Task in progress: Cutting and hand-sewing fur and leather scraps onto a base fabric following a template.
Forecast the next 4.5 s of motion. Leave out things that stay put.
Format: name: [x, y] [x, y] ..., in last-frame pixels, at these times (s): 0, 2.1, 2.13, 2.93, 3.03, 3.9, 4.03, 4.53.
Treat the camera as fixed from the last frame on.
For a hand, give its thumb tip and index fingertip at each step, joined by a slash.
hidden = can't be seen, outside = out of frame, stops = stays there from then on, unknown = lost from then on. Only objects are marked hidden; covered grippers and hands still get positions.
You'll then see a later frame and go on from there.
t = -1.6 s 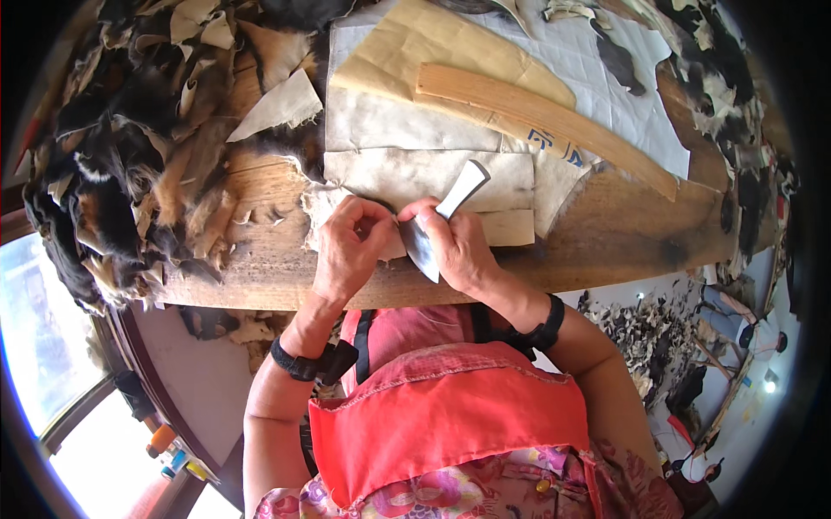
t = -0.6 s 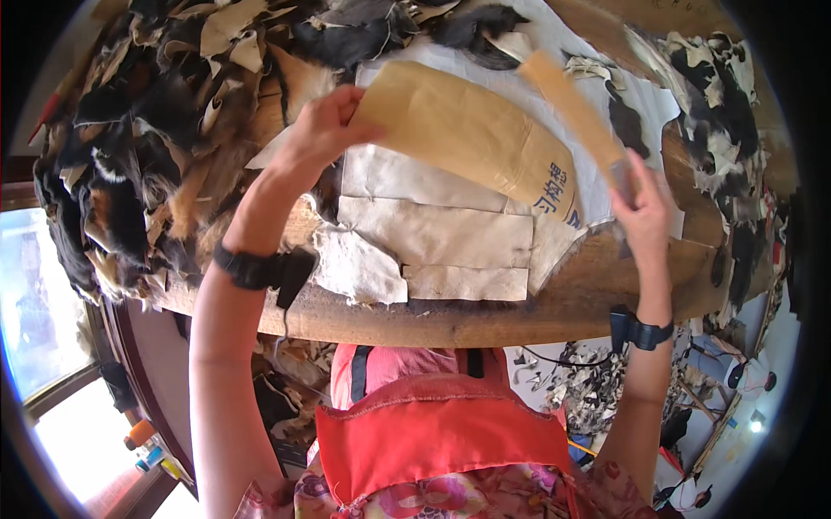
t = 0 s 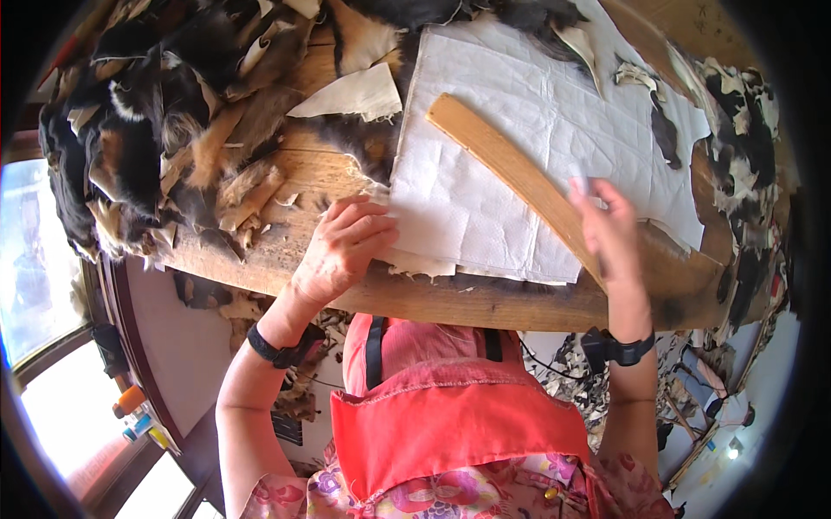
steel skiving knife: [584, 201] [456, 229] [454, 230] [452, 205] [477, 201] [458, 235] [471, 238] [398, 226]
left hand: [375, 243]/[392, 233] [421, 297]/[424, 277] [428, 298]/[431, 278] [440, 284]/[439, 277] [450, 288]/[445, 277] [451, 274]/[446, 265] [443, 269]/[439, 268] [437, 283]/[435, 277]
right hand: [574, 194]/[568, 182] [437, 244]/[423, 248] [435, 248]/[421, 252] [434, 226]/[418, 227] [459, 222]/[441, 225] [439, 257]/[431, 257] [444, 260]/[440, 262] [386, 251]/[380, 247]

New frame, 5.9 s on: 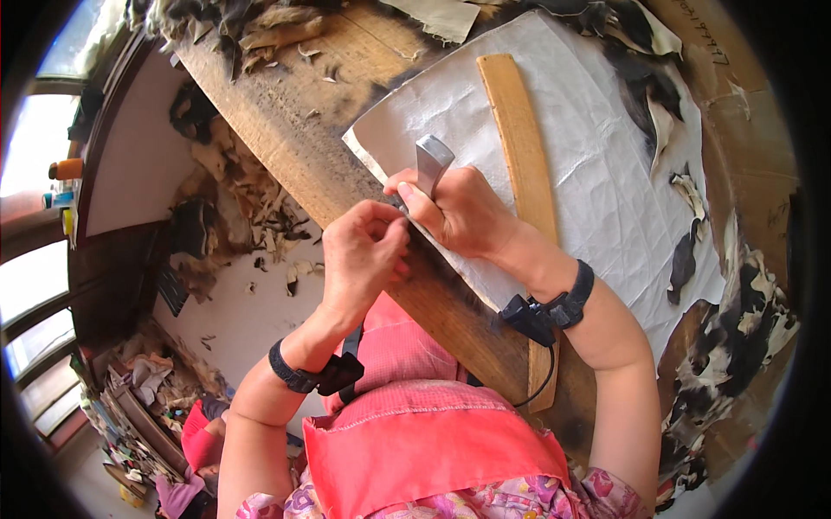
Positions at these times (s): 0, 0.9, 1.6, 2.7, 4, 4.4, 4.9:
steel skiving knife: [427, 175] [485, 216] [566, 328] [693, 327] hidden hidden hidden
long wooden ruler: [535, 208] [535, 208] [556, 291] [689, 363] [674, 388] stops
small black fur scrap: [683, 262] [683, 262] [683, 262] [683, 262] [683, 262] [621, 291] [646, 210]
narrow cream-edged fur scrap: [688, 195] [688, 195] [688, 195] [688, 195] [700, 234] [677, 224] [704, 180]
left hand: [406, 223]/[404, 226] [334, 255]/[337, 241] [540, 169]/[587, 110] [594, 360]/[632, 353] [670, 219]/[666, 219] [635, 94]/[654, 52] [619, 22]/[623, 2]
right hand: [404, 189]/[411, 194] [462, 237]/[451, 245] [554, 333]/[591, 304] [688, 330]/[693, 325] [699, 246]/[696, 242] [634, 268]/[658, 251] [682, 198]/[689, 191]

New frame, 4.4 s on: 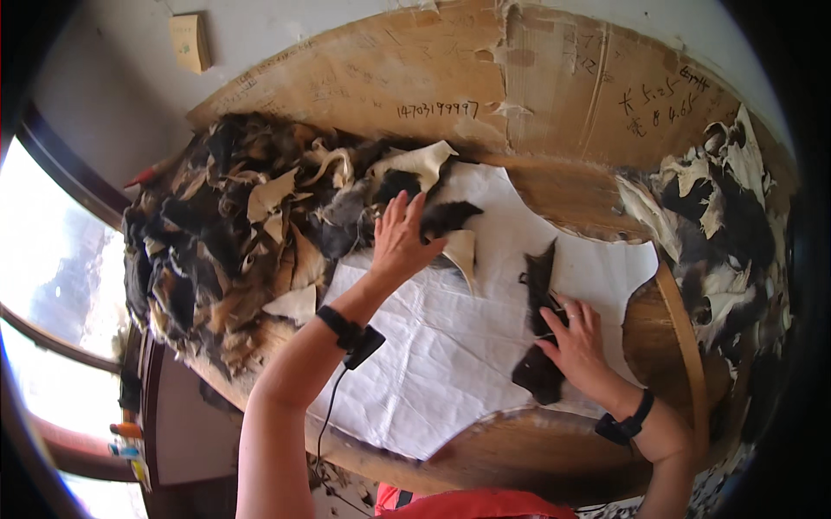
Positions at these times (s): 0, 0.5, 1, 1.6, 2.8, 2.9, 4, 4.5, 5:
round dark metal weight: hidden [442, 243] [442, 243] hidden [553, 197] [564, 197] [570, 193] stops
small black fur scrap: [539, 372] [500, 311] [462, 285] hidden hidden hidden hidden hidden hidden
narrow cream-edged fur scrap: [540, 285] [514, 245] [471, 209] hidden hidden hidden hidden hidden hidden
black fur scrap with cream triangular fold: [452, 240] [452, 240] [474, 223] hidden hidden hidden hidden hidden hidden
bunch of cream and black fur scraps: [396, 182] [401, 186] [383, 166] hidden hidden hidden hidden hidden hidden
triangular pale leather scrap: [295, 306] [295, 306] [295, 306] [295, 306] [295, 306] [295, 306] [298, 268] hidden hidden
left hand: [435, 240]/[419, 196] [399, 191]/[389, 172] [370, 187]/[364, 171] [184, 155]/[181, 151] [334, 267]/[345, 236] [333, 265]/[343, 236] [301, 281]/[298, 275] [285, 288]/[286, 281] [313, 315]/[335, 314]
right hand: [543, 344]/[548, 316] [525, 266]/[522, 257] [479, 237]/[486, 229] [254, 133]/[272, 120] [540, 218]/[570, 187] [551, 213]/[582, 187] [562, 416]/[583, 397] [537, 423]/[562, 397] [579, 419]/[602, 402]

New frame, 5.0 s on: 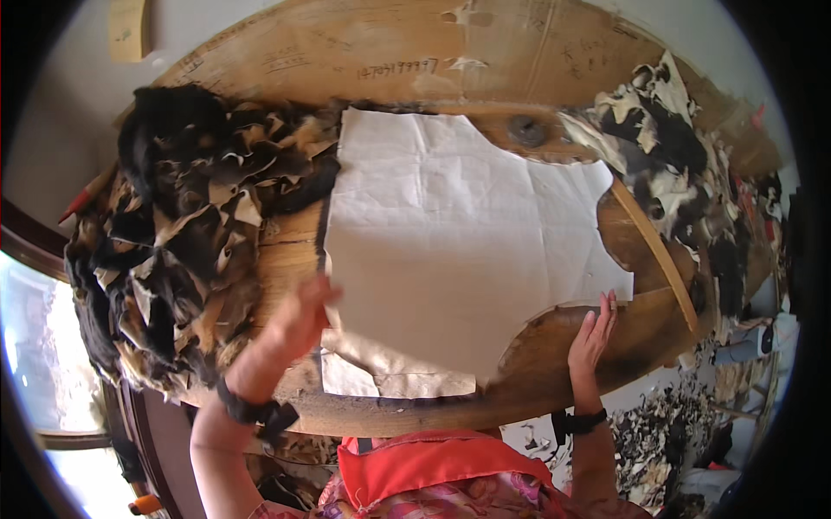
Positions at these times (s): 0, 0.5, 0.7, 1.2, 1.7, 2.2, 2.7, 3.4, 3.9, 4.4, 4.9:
white and tan paper vest template: [461, 234] [470, 176] [465, 179] [263, 118] [131, 160] stops
small ragged pale leather patch: [348, 376] [348, 376] [348, 376] [348, 376] [348, 376] [348, 376] [325, 377] hidden hidden hidden hidden
vest-shaped pieced fur panel: [415, 379] [415, 379] [415, 379] [415, 379] [415, 379] [415, 379] [476, 248] [454, 191] [488, 190] [481, 190] [661, 187]
left hand: [332, 282]/[351, 275] [456, 230]/[461, 186] [448, 215]/[461, 187] [153, 114]/[173, 79] [152, 231]/[145, 209] [334, 360]/[329, 338] [311, 356]/[316, 335] [356, 159]/[352, 154] [450, 196]/[462, 161] [554, 226]/[555, 205] [655, 85]/[640, 66]
right hand: [588, 313]/[601, 293] [586, 314]/[607, 295] [579, 312]/[598, 291] [588, 309]/[600, 293] [578, 312]/[596, 288] [595, 300]/[591, 279] [613, 305]/[607, 296] [571, 201]/[577, 191] [599, 198]/[604, 180] [640, 315]/[645, 301] [646, 262]/[658, 237]

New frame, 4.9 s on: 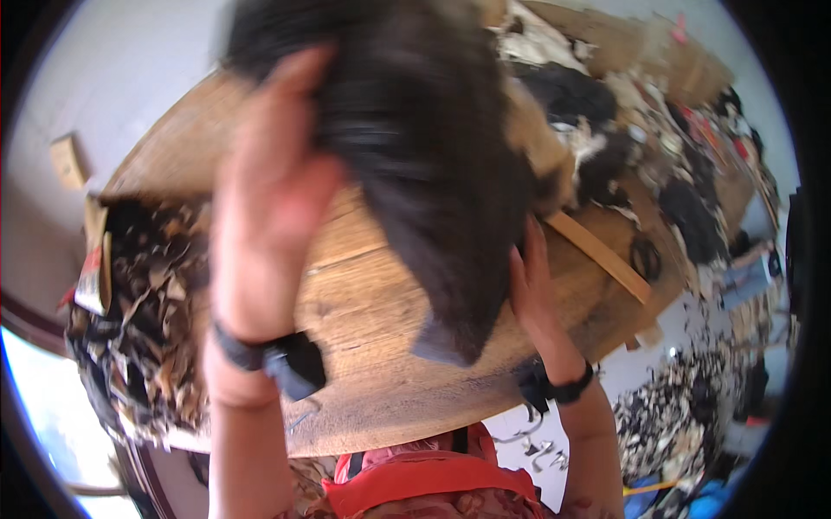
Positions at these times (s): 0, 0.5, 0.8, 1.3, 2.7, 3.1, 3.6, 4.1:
vest-shaped pieced fur panel: [422, 169] [402, 286] [394, 286] [513, 259] [608, 209] [645, 228] stops
triangular grey-black pelt with tan edges: hidden hidden hidden hidden [520, 98] [368, 274] [362, 285] [379, 256]
left hand: [304, 83]/[321, 64] [244, 353]/[256, 346] [247, 319]/[261, 313] [325, 195]/[331, 176] [520, 44]/[512, 31] [255, 328]/[240, 319] [282, 318]/[285, 316] [318, 306]/[294, 280]
right hand: [509, 251]/[526, 215] [522, 240]/[537, 240] [488, 222]/[499, 224] [615, 229]/[623, 246] [627, 240]/[636, 225] [511, 184]/[516, 174] [441, 274]/[442, 268] [567, 110]/[568, 76]

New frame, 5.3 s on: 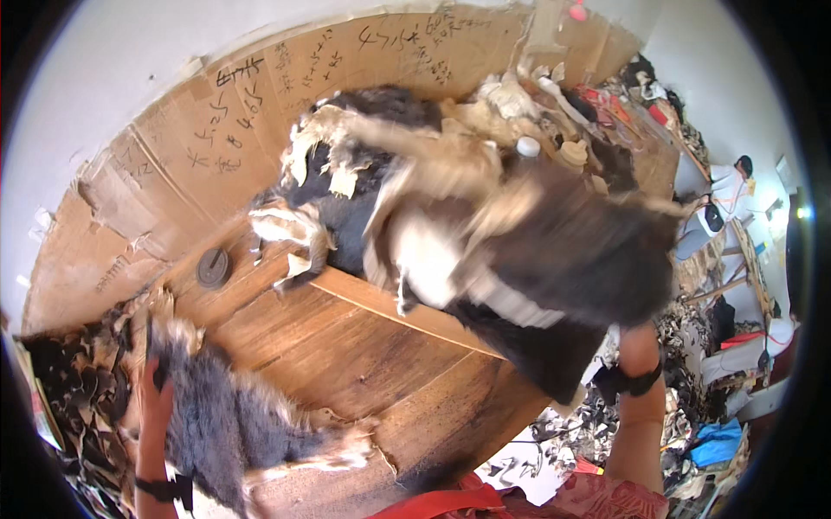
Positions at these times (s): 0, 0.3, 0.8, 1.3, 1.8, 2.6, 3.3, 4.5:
ragged cream-backed pelts: [526, 240] [461, 340] [443, 353] [442, 358] [445, 349] [427, 336] stops
dark brown-black pelt: [357, 130] [357, 130] [364, 125] [360, 106] [246, 97] [207, 335] [116, 473] [204, 494]
left hand: [167, 388]/[151, 360] [300, 295]/[305, 271] [383, 153]/[376, 121] [340, 108]/[335, 107] [222, 111]/[232, 105] [186, 306]/[185, 298] [82, 474]/[63, 441] [177, 468]/[167, 462]
right hand: [618, 239]/[599, 217] [462, 382]/[446, 372] [458, 391]/[443, 381] [461, 376]/[447, 366] [460, 382]/[444, 371] [471, 391]/[456, 377] [498, 418]/[474, 386] [230, 499]/[241, 496]

